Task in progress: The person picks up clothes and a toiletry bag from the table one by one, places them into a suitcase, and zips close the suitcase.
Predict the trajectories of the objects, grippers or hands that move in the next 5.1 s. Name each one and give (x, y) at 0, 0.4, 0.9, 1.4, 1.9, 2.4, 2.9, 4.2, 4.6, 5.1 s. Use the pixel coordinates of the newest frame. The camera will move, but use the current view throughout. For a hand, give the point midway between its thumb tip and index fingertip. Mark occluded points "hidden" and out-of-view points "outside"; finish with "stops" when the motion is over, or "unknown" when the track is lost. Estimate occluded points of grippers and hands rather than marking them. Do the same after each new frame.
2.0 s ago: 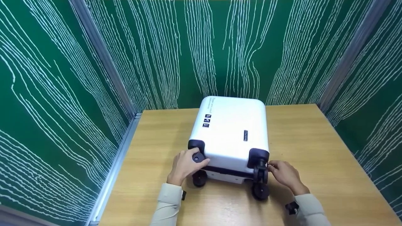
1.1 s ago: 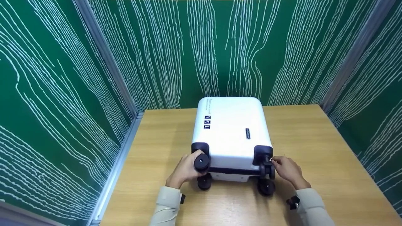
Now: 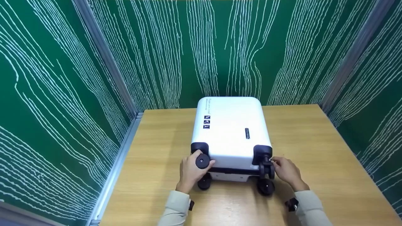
left hand: (217, 159) (217, 159) (217, 159) (217, 159) (217, 159) (224, 159) (229, 165) (226, 170) (230, 168) (230, 166)
right hand: (278, 160) (279, 163) (283, 168) (282, 173) (282, 176) (288, 170) (287, 160) stops

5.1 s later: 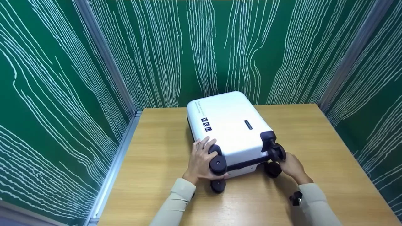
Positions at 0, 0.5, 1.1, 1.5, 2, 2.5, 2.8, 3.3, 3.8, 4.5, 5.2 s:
left hand: (229, 165) (229, 164) (228, 164) (226, 165) (225, 165) (226, 164) (227, 163) (228, 162) (231, 162) (246, 164) (257, 166)
right hand: (284, 157) (286, 159) (291, 161) (290, 161) (290, 159) (289, 163) (286, 166) (280, 167) unknown

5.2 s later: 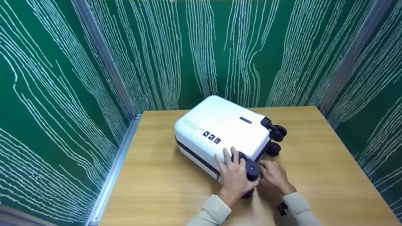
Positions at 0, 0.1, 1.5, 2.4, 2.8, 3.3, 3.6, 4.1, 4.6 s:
left hand: (258, 168) (258, 169) (232, 147) unknown
right hand: (266, 166) (266, 164) (270, 157) (273, 157) (278, 163) (281, 165) (284, 167) (283, 170) unknown

